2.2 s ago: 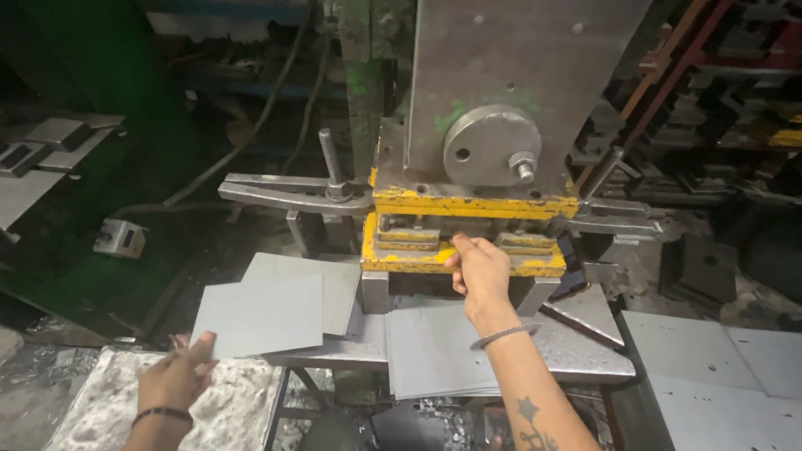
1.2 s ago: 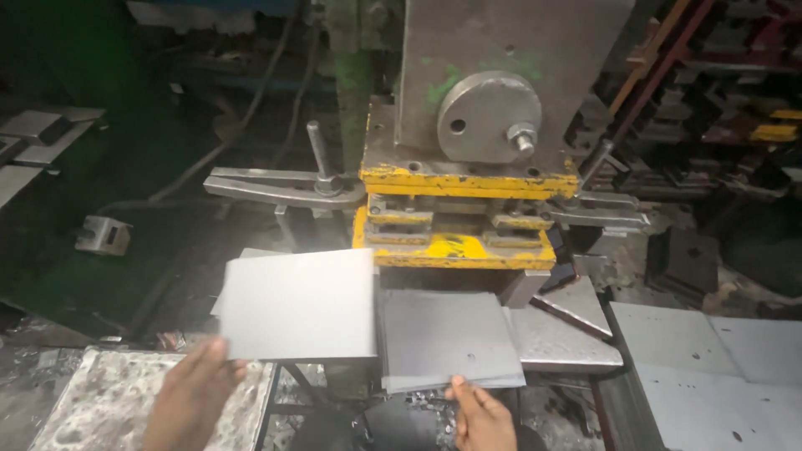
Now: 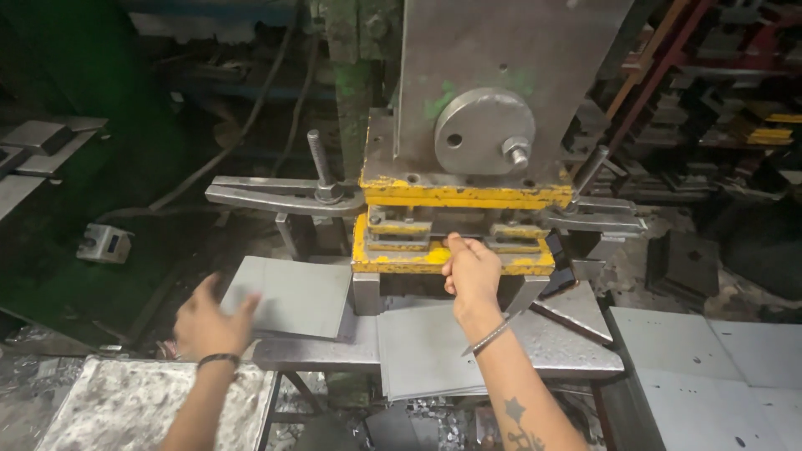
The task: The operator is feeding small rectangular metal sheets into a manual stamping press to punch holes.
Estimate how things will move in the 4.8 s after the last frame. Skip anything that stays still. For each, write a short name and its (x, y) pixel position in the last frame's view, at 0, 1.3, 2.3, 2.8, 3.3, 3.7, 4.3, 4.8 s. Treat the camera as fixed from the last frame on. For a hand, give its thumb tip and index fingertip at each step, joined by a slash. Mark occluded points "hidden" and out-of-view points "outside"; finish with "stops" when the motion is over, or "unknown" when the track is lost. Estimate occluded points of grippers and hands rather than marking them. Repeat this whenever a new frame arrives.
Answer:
grey rectangular metal sheet: (454, 238) (454, 327) (440, 350) stops
grey rectangular metal sheet: (288, 296) (259, 298) (485, 249) (466, 240) (462, 239) (455, 240) (444, 241) (447, 295)
grey rectangular metal sheet: hidden (329, 296) (329, 296) (329, 296) (329, 296) (288, 295) stops
left hand: (254, 299)/(210, 282) (182, 324)/(197, 329) (331, 303)/(345, 302) (311, 318)/(321, 314) (313, 275)/(319, 275) (245, 302)/(219, 309) (247, 300)/(220, 306) (251, 300)/(218, 307)
right hand: (454, 235)/(445, 246) (461, 367)/(455, 382) (427, 250)/(423, 253) (463, 246)/(457, 252) (458, 233)/(453, 238) (464, 233)/(453, 240) (457, 235)/(454, 235) (469, 315)/(473, 333)

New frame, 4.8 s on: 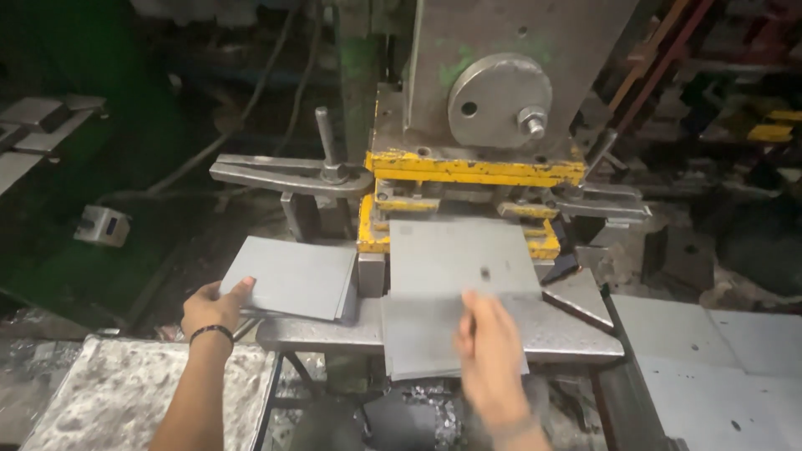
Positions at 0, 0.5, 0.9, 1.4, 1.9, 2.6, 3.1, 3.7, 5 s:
grey rectangular metal sheet: (461, 259) (453, 337) (445, 336) (445, 336) (445, 336) (445, 336) (445, 336) hidden hidden
grey rectangular metal sheet: (288, 278) (279, 281) (256, 288) (472, 293) (461, 221) (469, 221) (481, 253) (460, 334) (460, 334)
grey rectangular metal sheet: hidden hidden (271, 301) (271, 301) (271, 301) (278, 290) (283, 290) (306, 236) (453, 213)
left hand: (250, 282)/(216, 289) (217, 282)/(208, 289) (180, 292)/(190, 296) (391, 258)/(401, 268) (341, 260)/(350, 259) (346, 318)/(331, 274) (354, 322)/(330, 276) (275, 219)/(279, 209) (326, 253)/(328, 245)
right hand: (471, 296)/(475, 314) (473, 365)/(462, 393) (452, 372)/(440, 392) (459, 304)/(442, 302) (451, 208)/(449, 209) (459, 204)/(455, 211) (470, 254)/(468, 267) (457, 373)/(447, 400) (454, 213)/(449, 216)

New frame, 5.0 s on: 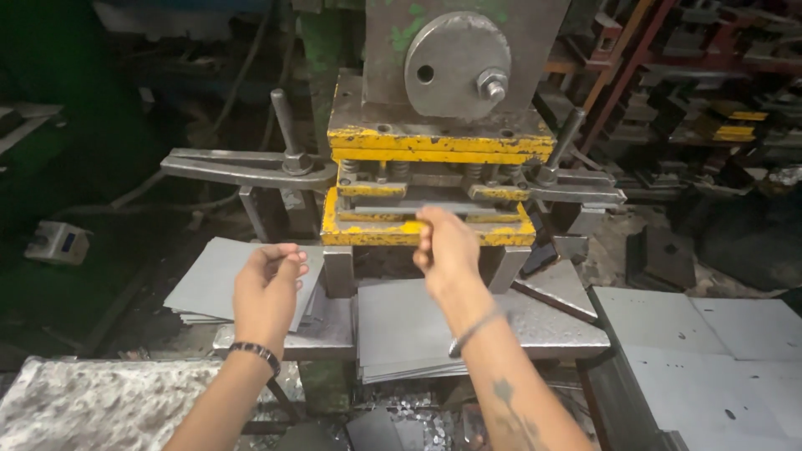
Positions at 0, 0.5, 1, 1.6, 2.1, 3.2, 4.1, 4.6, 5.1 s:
grey rectangular metal sheet: (420, 208) (440, 230) (433, 236) (430, 215) (436, 211) (438, 309) (410, 329) stops
grey rectangular metal sheet: (226, 281) (226, 281) (226, 281) (226, 281) (226, 281) (226, 281) (249, 288) (366, 287) (428, 236)
left hand: (294, 258)/(297, 250) (376, 250)/(356, 261) (364, 235)/(369, 239) (301, 276)/(287, 268) (333, 340)/(286, 276) (329, 348)/(287, 281) (299, 360)/(299, 315) (239, 243)/(259, 242) (351, 251)/(356, 245)
right hand: (428, 213)/(423, 216) (446, 325)/(425, 332) (436, 263)/(424, 268) (434, 208)/(431, 214) (438, 203)/(428, 210) (455, 352)/(453, 374) (442, 401)/(436, 425) (403, 395)/(393, 394) (438, 261)/(428, 269)

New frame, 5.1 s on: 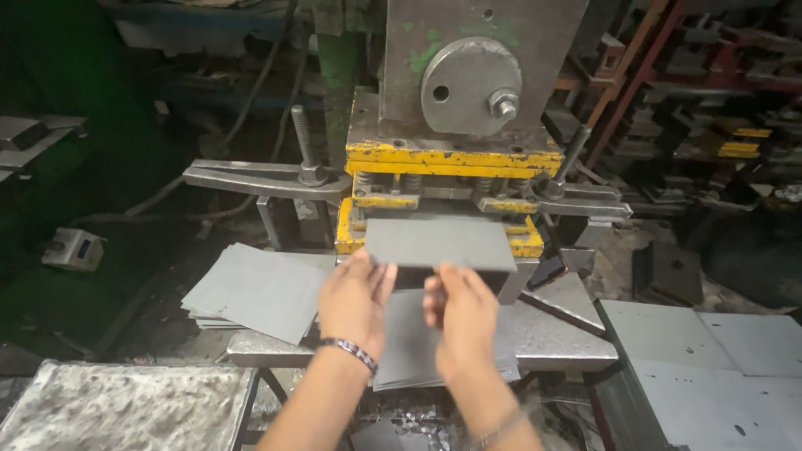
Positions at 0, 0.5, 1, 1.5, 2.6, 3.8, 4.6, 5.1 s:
grey rectangular metal sheet: (439, 243) (441, 223) (443, 221) (443, 223) (449, 272) (419, 343) stops
grey rectangular metal sheet: (258, 291) (258, 291) (258, 291) (258, 291) (258, 291) (447, 253) (440, 225) (437, 223)
left hand: (363, 256)/(367, 251) (324, 295)/(295, 274) (338, 350)/(299, 279) (338, 347)/(300, 279) (331, 341)/(297, 279) (384, 267)/(399, 263) (321, 271)/(335, 271) (338, 366)/(303, 298)
right hand: (447, 267)/(438, 275) (443, 217)/(440, 221) (448, 213)/(437, 224) (448, 217)/(438, 226) (460, 304)/(458, 321) (450, 304)/(445, 308) (431, 231)/(429, 236) (440, 230)/(435, 239)

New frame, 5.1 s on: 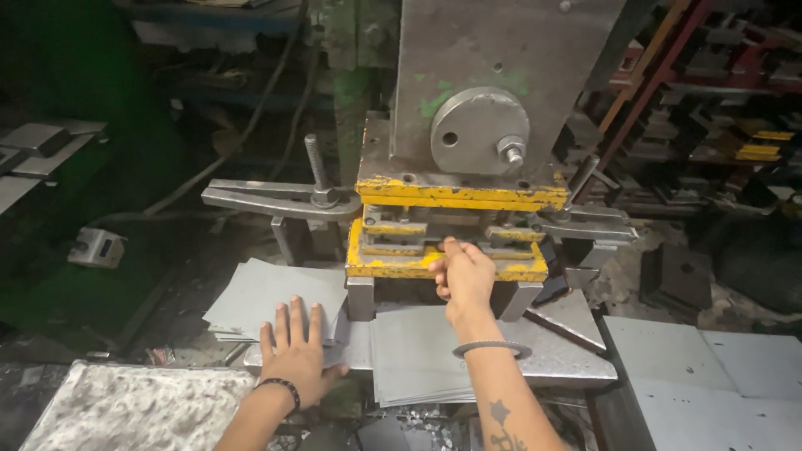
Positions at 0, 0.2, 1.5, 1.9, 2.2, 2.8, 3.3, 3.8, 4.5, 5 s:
grey rectangular metal sheet: (449, 243) (450, 243) (440, 349) (426, 351) stops
grey rectangular metal sheet: (273, 296) (273, 296) (279, 301) (281, 300) (271, 335) (403, 355) (444, 255) (439, 255) (439, 243) (441, 244)
left hand: (346, 372)/(312, 304) (344, 372)/(312, 302) (314, 358)/(309, 313) (322, 340)/(318, 306) (318, 378)/(328, 339) (457, 430)/(459, 403) (334, 307)/(318, 292) (351, 381)/(313, 298) stops
right hand: (449, 239)/(443, 248) (451, 238)/(442, 248) (456, 396)/(447, 421) (441, 420)/(431, 440) unknown

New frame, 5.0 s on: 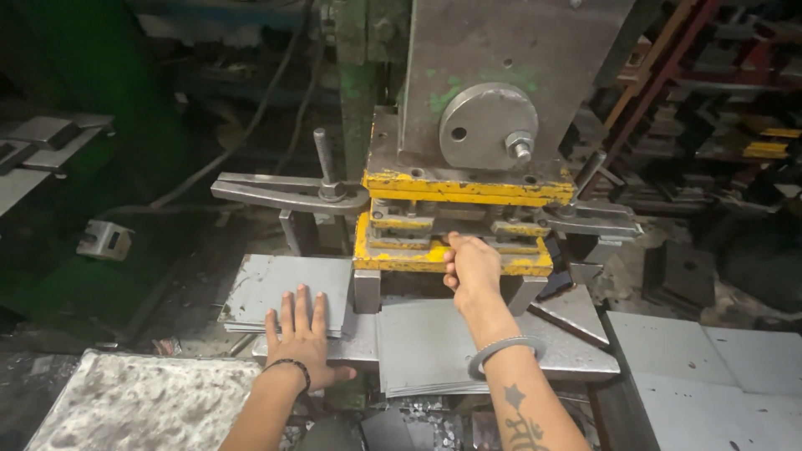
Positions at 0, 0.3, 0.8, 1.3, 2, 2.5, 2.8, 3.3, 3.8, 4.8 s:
grey rectangular metal sheet: (451, 239) (456, 235) (460, 239) (455, 240) (431, 356) stops
stained grey metal sheet: (288, 288) (288, 288) (288, 288) (288, 288) (298, 301) (279, 300) (441, 310) (459, 236) (454, 241) (454, 234)
left hand: (353, 378)/(315, 292) (353, 377)/(316, 292) (353, 376)/(315, 292) (350, 378)/(315, 294) (249, 328)/(194, 349) (201, 346)/(213, 341) (346, 320)/(359, 317) (351, 281)/(360, 279) (357, 335)/(317, 289) (367, 360)/(317, 291)
right hand: (453, 235)/(449, 239) (453, 233)/(446, 242) (451, 243)/(447, 245) (460, 237)/(460, 244) (457, 390)/(448, 417) (442, 406)/(433, 423) (431, 376)/(419, 376) (445, 235)/(439, 239) (455, 234)/(448, 247) (453, 223)/(452, 229)

